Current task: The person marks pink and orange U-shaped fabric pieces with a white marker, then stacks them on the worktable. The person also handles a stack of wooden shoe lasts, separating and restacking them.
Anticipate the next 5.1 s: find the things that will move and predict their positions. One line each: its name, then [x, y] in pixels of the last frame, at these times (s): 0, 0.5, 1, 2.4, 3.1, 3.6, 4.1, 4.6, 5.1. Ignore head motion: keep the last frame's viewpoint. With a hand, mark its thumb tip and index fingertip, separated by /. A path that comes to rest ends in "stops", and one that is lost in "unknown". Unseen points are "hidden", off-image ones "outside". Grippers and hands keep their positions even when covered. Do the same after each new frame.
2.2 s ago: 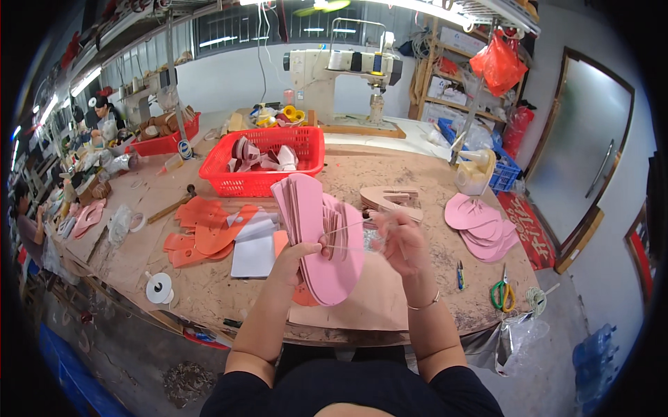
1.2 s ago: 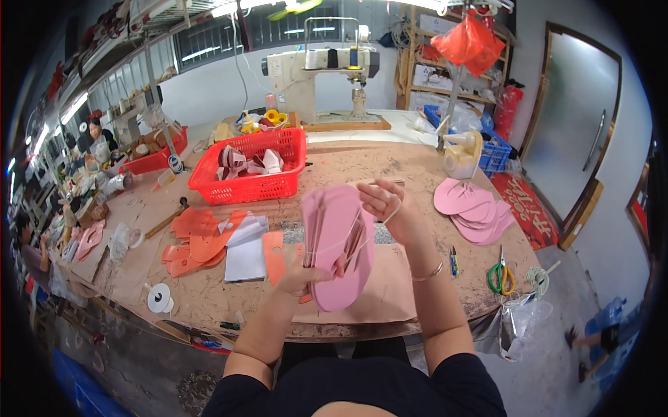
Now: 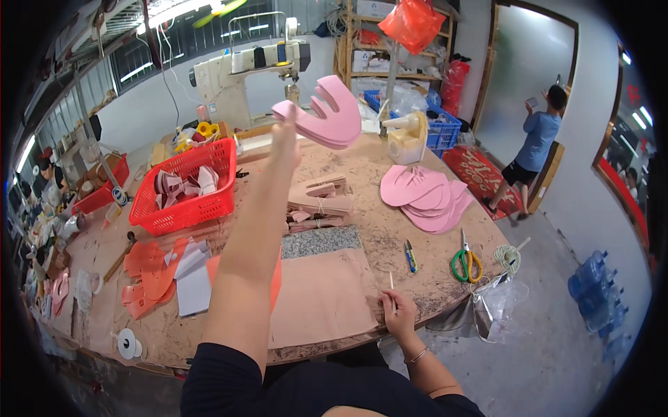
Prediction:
stack of pink U-shaped pieces: [326, 123] [334, 143] stops
fanned pile of pink U-shaped pieces: [426, 198] [426, 198] [426, 199] [436, 195] [431, 202] [432, 215] [359, 127] [288, 153] [288, 153]
bundle of beige-backed U-shaped pieces: [318, 198] [318, 198] [318, 198] [318, 198] [318, 198] [318, 198] [318, 198] [323, 203] [335, 200]
white marker pen: [392, 289] hidden hidden hidden hidden hidden hidden [440, 219] [396, 187]
pale rubber band: [318, 205] [318, 205] [318, 205] [318, 205] [318, 205] [318, 205] [322, 210] [325, 213] [340, 194]
left hand: [299, 115]/[300, 118] [349, 245]/[351, 240] [389, 192]/[386, 197] [425, 192]/[423, 194] [404, 219]/[399, 200] [407, 224]/[406, 207] [344, 144]/[337, 134] [315, 192]/[298, 190] [320, 224]/[313, 201]
right hand: [384, 296]/[384, 291] [440, 245]/[441, 240] [452, 213]/[465, 217] [441, 211]/[459, 214] [457, 217]/[463, 208] [475, 222]/[457, 209] [460, 217]/[445, 213] [438, 213]/[435, 211] [363, 211]/[368, 200]

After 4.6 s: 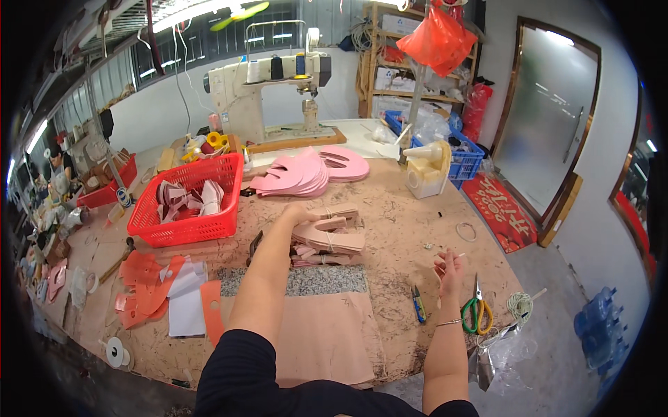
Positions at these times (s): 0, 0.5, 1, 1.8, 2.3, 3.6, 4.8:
bundle of beige-backed U-shaped pieces: [329, 229] [335, 256] [296, 338] [233, 346] [229, 340] [239, 326] [221, 337]
white marker pen: [452, 259] [408, 232] [369, 280] [334, 286] [316, 289] hidden hidden
pale rubber band: [330, 241] [344, 236] [320, 301] [283, 320] [276, 315] [444, 323] [444, 323]
left hand: [320, 219]/[302, 214] [319, 265]/[313, 241] [316, 336]/[305, 317] [259, 324]/[260, 303] [252, 334]/[251, 315] [271, 325]/[268, 297] [255, 325]/[253, 298]
right hand: [450, 253]/[447, 250] [368, 255]/[374, 244] [334, 300]/[337, 295] [395, 281]/[396, 278] [306, 312]/[304, 298] [396, 294]/[398, 287] [379, 296]/[377, 291]

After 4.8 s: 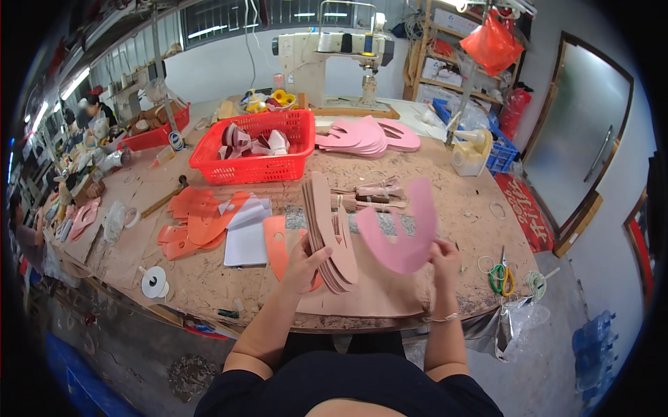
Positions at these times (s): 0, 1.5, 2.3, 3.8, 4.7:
bundle of beige-backed U-shaped pieces: [329, 238] [339, 238] [334, 230] [341, 227] [320, 226]
fanned stack of pink U-shaped cutouts: [401, 238] [422, 255] stops
left hand: [331, 249]/[330, 227] [349, 274]/[340, 242] [353, 275]/[340, 239] [342, 265]/[338, 237] [326, 252]/[319, 238]
right hand: [430, 245]/[428, 241] [355, 253]/[352, 243] [353, 260]/[354, 244] [347, 257]/[346, 246] [350, 249]/[353, 244]

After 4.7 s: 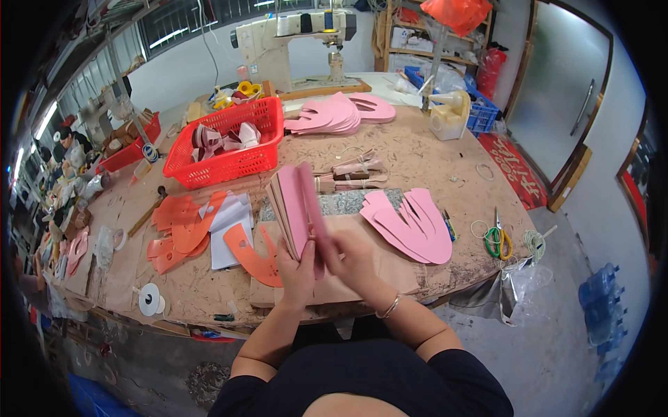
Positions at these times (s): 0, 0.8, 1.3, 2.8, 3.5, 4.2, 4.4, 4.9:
bundle of beige-backed U-shaped pieces: [297, 214] [300, 216] [231, 222] [284, 234] [255, 218] [309, 218] [293, 215] [246, 218]
stack of pink U-shaped cutouts: hidden hidden [307, 215] [321, 232] stops
white marker pen: hidden [344, 211] [317, 207] hidden hidden [354, 212] [333, 216] [307, 223]
left hand: [308, 240]/[300, 226] [287, 227]/[289, 212] [209, 232]/[214, 214] [264, 235]/[266, 216] [228, 223]/[226, 210] [282, 220]/[297, 207] [275, 223]/[299, 209] [228, 227]/[239, 203]
right hand: [332, 233]/[335, 228] [324, 260]/[330, 225] [304, 260]/[313, 222] [409, 193]/[401, 197] [452, 207]/[446, 208] [330, 264]/[338, 230] [312, 273]/[320, 233] [302, 263]/[304, 236]

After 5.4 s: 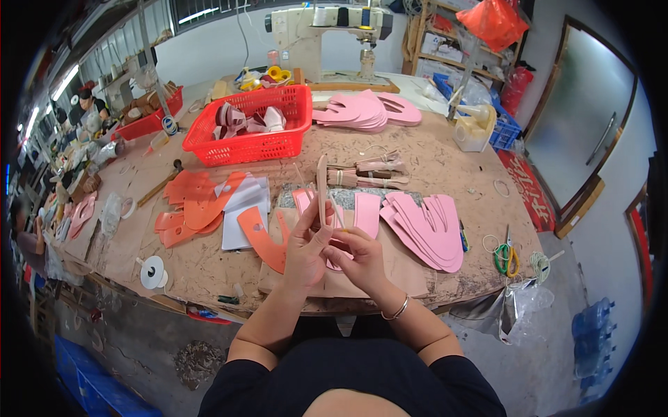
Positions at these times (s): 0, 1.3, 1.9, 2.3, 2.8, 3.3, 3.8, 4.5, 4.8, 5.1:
fanned stack of pink U-shaped cutouts: [427, 231] [422, 225] [429, 216] [452, 196] [421, 219] stops
stack of pink U-shaped cutouts: [353, 219] [353, 219] [353, 219] [348, 227] [329, 230] stops
orange U-shaped template: [266, 243] [266, 243] [266, 243] [266, 243] [278, 247] [197, 252] stops
orange U-shaped template: [185, 224] [185, 224] [185, 224] [185, 224] [185, 224] [185, 224] [167, 234] [153, 135] [342, 243] [371, 235]
white marker pen: [337, 214] hidden [468, 229] [480, 206] [371, 251] [369, 237] [369, 237] [412, 245] [386, 270] [394, 264]
left hand: [325, 227]/[317, 197] [398, 254]/[395, 233] [415, 225]/[412, 218] [324, 222]/[314, 202] [266, 242]/[244, 223] [194, 237]/[172, 219] [188, 229]/[187, 217] [136, 176]/[135, 167] [304, 227]/[312, 221] [304, 222]/[283, 203]
right hand: [328, 247]/[326, 231] [421, 258]/[440, 230] [463, 235]/[463, 234] [460, 226]/[464, 218] [361, 257]/[362, 242] [362, 261]/[363, 246] [361, 263]/[363, 248] [410, 241]/[406, 234] [388, 230]/[377, 234] [392, 234]/[391, 237]

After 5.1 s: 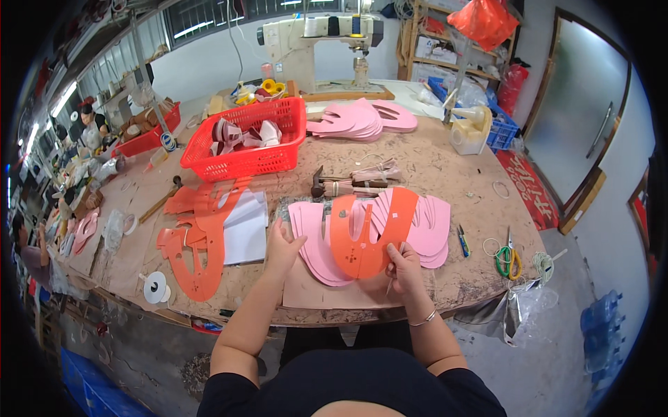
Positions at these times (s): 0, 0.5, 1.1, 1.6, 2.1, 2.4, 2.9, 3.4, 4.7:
stack of pink U-shaped cutouts: [318, 246] [318, 246] [318, 246] [318, 246] [318, 246] [348, 230] [328, 238] [334, 243] [335, 250]
orange U-shaped template: [368, 245] [384, 228] [321, 232] [324, 226] [364, 250] [358, 245] [332, 253] [346, 242] [345, 277]
left hand: [303, 235]/[282, 216] [302, 231]/[287, 229] [293, 223]/[303, 226] [298, 238]/[302, 229] [313, 238]/[306, 230] [338, 232]/[332, 216] [319, 266]/[315, 241] [334, 275]/[335, 255] [331, 276]/[314, 250]
right hand: [390, 243]/[390, 246] [379, 260]/[385, 246] [357, 283]/[364, 263] [372, 248]/[391, 222] [381, 249]/[384, 246] [372, 254]/[382, 239] [345, 248]/[363, 225] [333, 222]/[360, 199] [362, 270]/[386, 234]

